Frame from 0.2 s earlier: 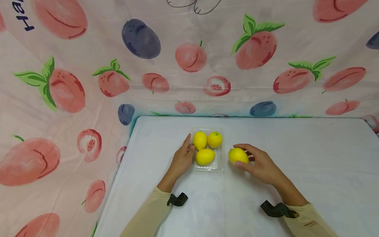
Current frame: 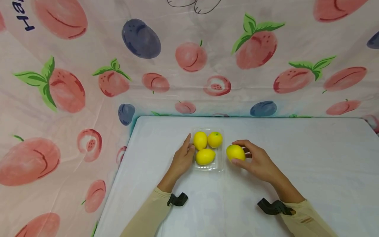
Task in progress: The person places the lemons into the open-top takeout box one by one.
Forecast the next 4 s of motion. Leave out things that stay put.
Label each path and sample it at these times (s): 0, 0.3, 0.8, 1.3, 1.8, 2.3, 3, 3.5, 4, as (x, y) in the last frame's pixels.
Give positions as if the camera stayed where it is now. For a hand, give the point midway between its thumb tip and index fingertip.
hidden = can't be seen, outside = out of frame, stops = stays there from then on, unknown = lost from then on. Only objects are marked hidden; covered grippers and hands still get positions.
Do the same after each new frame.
yellow lemon: (235, 153) (231, 149) (222, 147) (218, 147) (217, 148) (216, 148) (217, 149) (218, 150) (213, 151)
right hand: (231, 152) (228, 147) (219, 146) (216, 146) (215, 148) (215, 146) (217, 146) stops

